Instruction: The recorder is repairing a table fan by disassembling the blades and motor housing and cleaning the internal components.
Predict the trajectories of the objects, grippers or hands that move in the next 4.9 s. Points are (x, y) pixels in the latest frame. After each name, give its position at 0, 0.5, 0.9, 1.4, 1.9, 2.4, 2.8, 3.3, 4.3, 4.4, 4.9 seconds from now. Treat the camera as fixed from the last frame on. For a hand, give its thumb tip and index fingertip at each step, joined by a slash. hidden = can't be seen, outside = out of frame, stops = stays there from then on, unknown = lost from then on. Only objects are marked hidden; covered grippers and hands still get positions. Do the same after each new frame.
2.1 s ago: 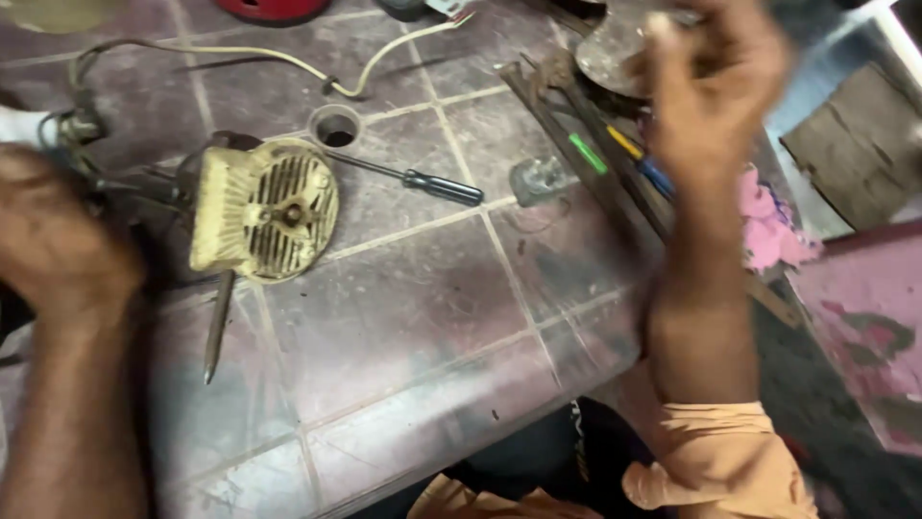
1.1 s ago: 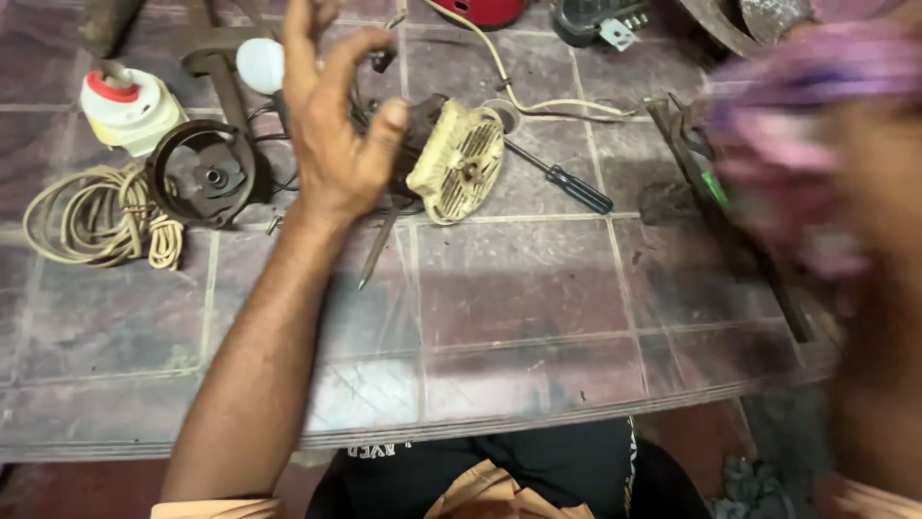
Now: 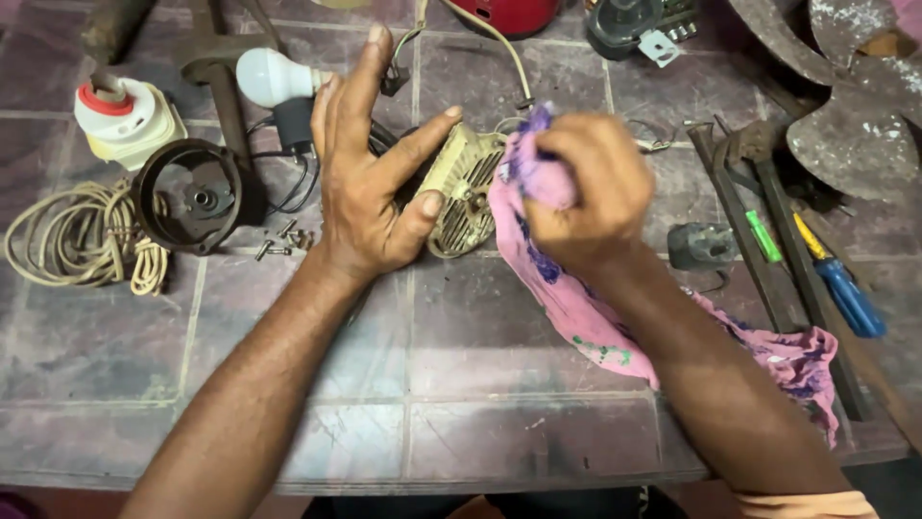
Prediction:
fan motor with cream vented cover: (458, 185) (472, 144) (465, 124) (421, 177) (449, 172) (431, 182) (450, 149) (451, 150) (449, 156) (447, 140) (469, 157)
pink floral cloth: (576, 296) (567, 283) (603, 296) (654, 321) (651, 331) (653, 339) (580, 303) (591, 326) (573, 305) (607, 343) (596, 329)
left hand: (438, 197)/(449, 113) (441, 185)/(427, 69) (438, 180)/(416, 78) (339, 114)/(378, 49) (389, 126)/(407, 58) (399, 136)/(392, 54) (450, 159)/(381, 44) (458, 179)/(394, 51) (452, 181)/(393, 54) (448, 177)/(396, 52) (484, 211)/(443, 76)
right hand: (538, 167)/(548, 147) (554, 152)/(554, 128) (491, 197)/(502, 173) (437, 279)/(427, 271) (434, 265)/(429, 252) (500, 201)/(481, 174) (548, 161)/(540, 130) (501, 204)/(496, 171) (537, 178)/(537, 154) (499, 214)/(484, 197) (517, 245)/(510, 222)

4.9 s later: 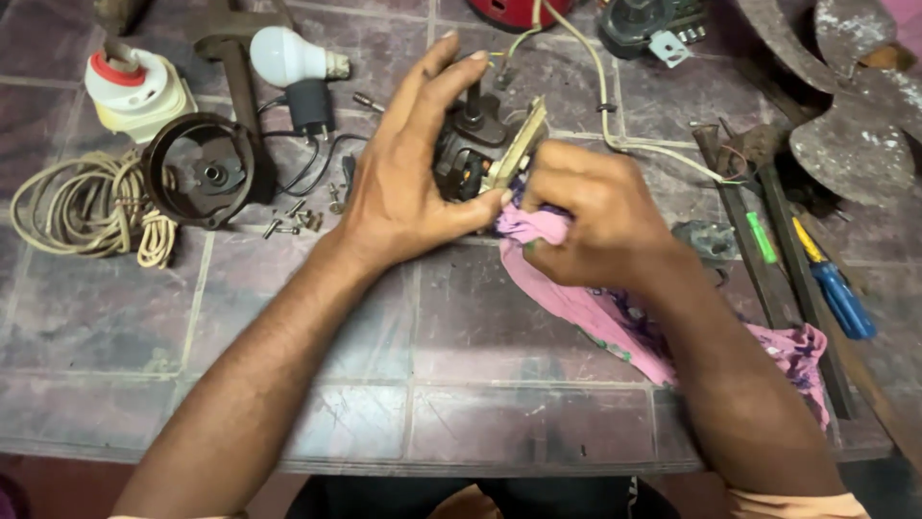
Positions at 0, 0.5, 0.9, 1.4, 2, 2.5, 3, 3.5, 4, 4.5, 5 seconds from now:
fan motor with cream vented cover: (487, 144) (472, 136) (464, 144) (464, 143) (474, 151) (476, 150) (471, 151) (474, 153) (469, 152) (465, 148) (466, 144)
pink floral cloth: (605, 314) (677, 313) (605, 299) (602, 307) (625, 323) (676, 296) (682, 254) (691, 185) stops
black-handled screwdriver: (582, 206) (582, 206) (582, 206) (582, 206) (582, 206) (582, 206) (582, 206) (582, 206) (620, 156) (653, 196) (612, 222)
left hand: (499, 198)/(467, 65) (469, 161)/(412, 44) (466, 173)/(419, 48) (460, 170)/(412, 48) (451, 169)/(413, 45) (453, 167)/(420, 46) (445, 168)/(411, 44) (448, 157)/(413, 47) (446, 153)/(407, 41) (470, 164)/(405, 41) (499, 189)/(393, 54)
right hand: (528, 234)/(522, 210) (486, 256)/(489, 235) (547, 157)/(546, 145) (537, 224)/(525, 200) (501, 268)/(510, 254) (472, 258)/(487, 250) (720, 121)/(728, 111) (698, 95)/(721, 77) (608, 177)/(622, 149) (674, 163)/(668, 136) (629, 233)/(635, 209)

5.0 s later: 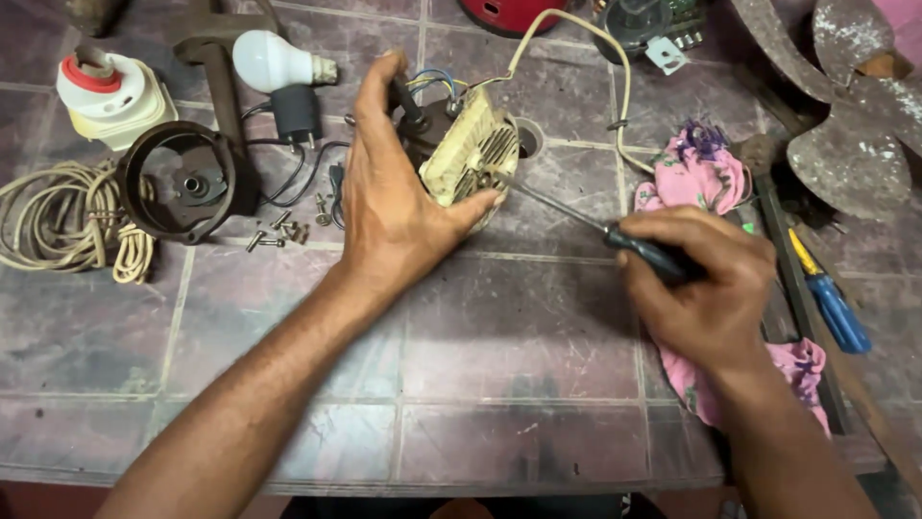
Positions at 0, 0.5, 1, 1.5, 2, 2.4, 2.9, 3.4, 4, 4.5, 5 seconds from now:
black-handled screwdriver: (612, 234) (600, 235) (603, 244) (599, 251) (588, 243) (579, 228) (610, 236) (617, 246) (601, 239) (599, 244) (600, 247)
left hand: (495, 194)/(384, 54) (497, 187)/(399, 57) (492, 189)/(400, 53) (480, 200)/(374, 46) (486, 206)/(396, 53) (488, 200)/(405, 47) (480, 207)/(395, 53) stops
right hand: (629, 242)/(636, 217) (619, 247)/(624, 222) (617, 252)/(618, 227) (610, 261)/(610, 238) (601, 244)/(566, 235) (590, 268)/(566, 216) (615, 249)/(627, 232) (616, 257)/(628, 234) (626, 248)/(630, 235) (609, 261)/(613, 244) (613, 263)/(617, 242)

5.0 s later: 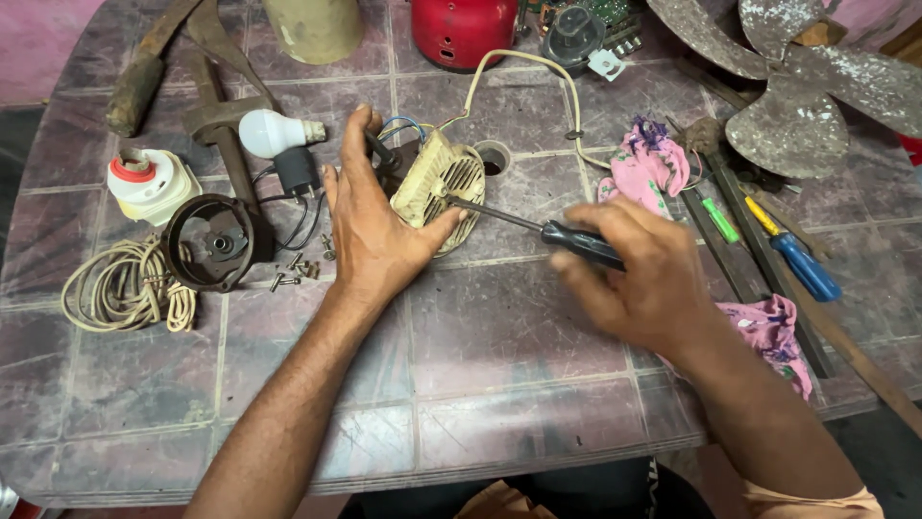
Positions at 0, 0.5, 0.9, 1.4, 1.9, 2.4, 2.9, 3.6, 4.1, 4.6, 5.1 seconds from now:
fan motor with cream vented cover: (434, 180) (433, 179) (435, 183) (436, 184) (435, 180) (433, 171) (432, 178) (419, 174) (447, 188) (455, 194) (458, 196)
black-handled screwdriver: (550, 232) (559, 218) (562, 231) (562, 227) (533, 250) (542, 252) (557, 233) (541, 245) (557, 272) (563, 282) (573, 281)
left hand: (459, 215)/(358, 109) (458, 215)/(357, 110) (457, 203)/(357, 109) (455, 205)/(359, 112) (454, 211)/(369, 109) (455, 209)/(370, 110) (460, 217)/(364, 110) (428, 200)/(329, 103) (450, 219)/(370, 99) (462, 226)/(393, 109) (465, 226)/(393, 112)
right hand: (568, 244)/(569, 226) (576, 233)/(574, 219) (582, 245)/(576, 228) (579, 238)/(578, 223) (560, 284)/(545, 251) (550, 260)/(531, 244) (563, 249)/(557, 218) (547, 258)/(544, 234) (571, 290)/(556, 257) (577, 300)/(559, 273) (592, 279)/(565, 280)

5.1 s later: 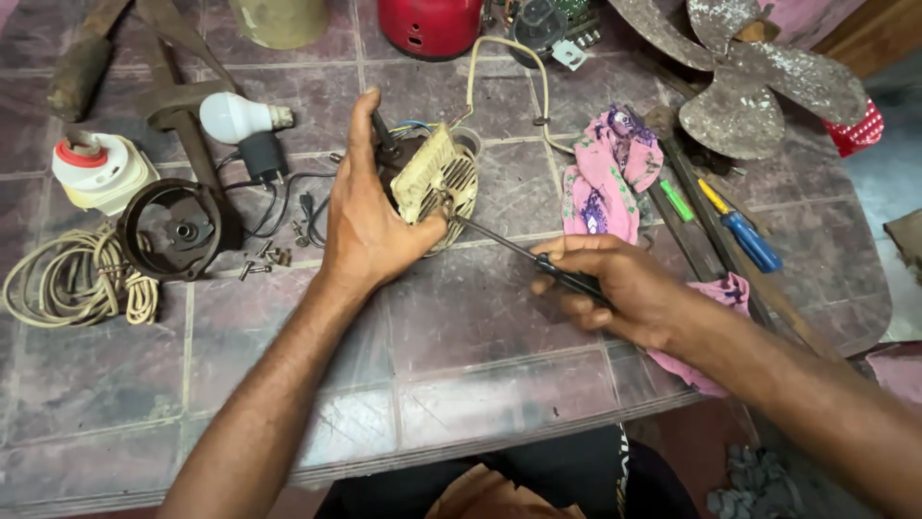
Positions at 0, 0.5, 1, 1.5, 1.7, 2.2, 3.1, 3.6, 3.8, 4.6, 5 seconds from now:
black-handled screwdriver: (542, 261) (521, 240) (540, 253) (540, 256) (538, 252) (539, 252) (537, 250) (542, 249) (539, 252) (544, 256) (553, 185)
right hand: (560, 258)/(535, 261) (545, 269)/(520, 236) (554, 263)/(553, 244) (558, 265)/(553, 244) (565, 262)/(557, 244) (557, 259)/(556, 241) (564, 260)/(556, 237) (564, 257)/(559, 238) (553, 265)/(551, 237) (563, 261)/(555, 243) (568, 195)/(570, 173)

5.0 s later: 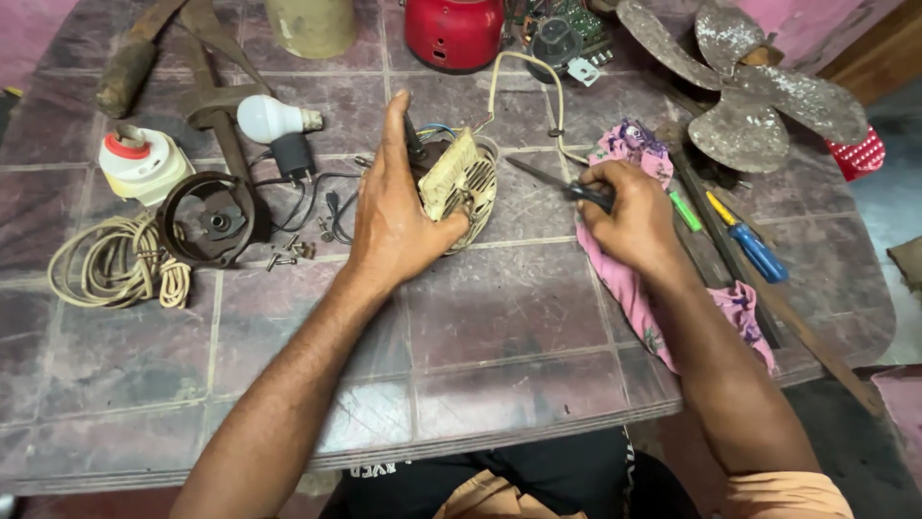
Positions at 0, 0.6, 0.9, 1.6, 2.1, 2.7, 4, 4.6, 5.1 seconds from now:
black-handled screwdriver: (572, 189) (509, 174) (578, 202) stops
right hand: (585, 201)/(587, 181) (521, 187)/(525, 174) (480, 203)/(493, 202) (479, 215)/(485, 211) stops

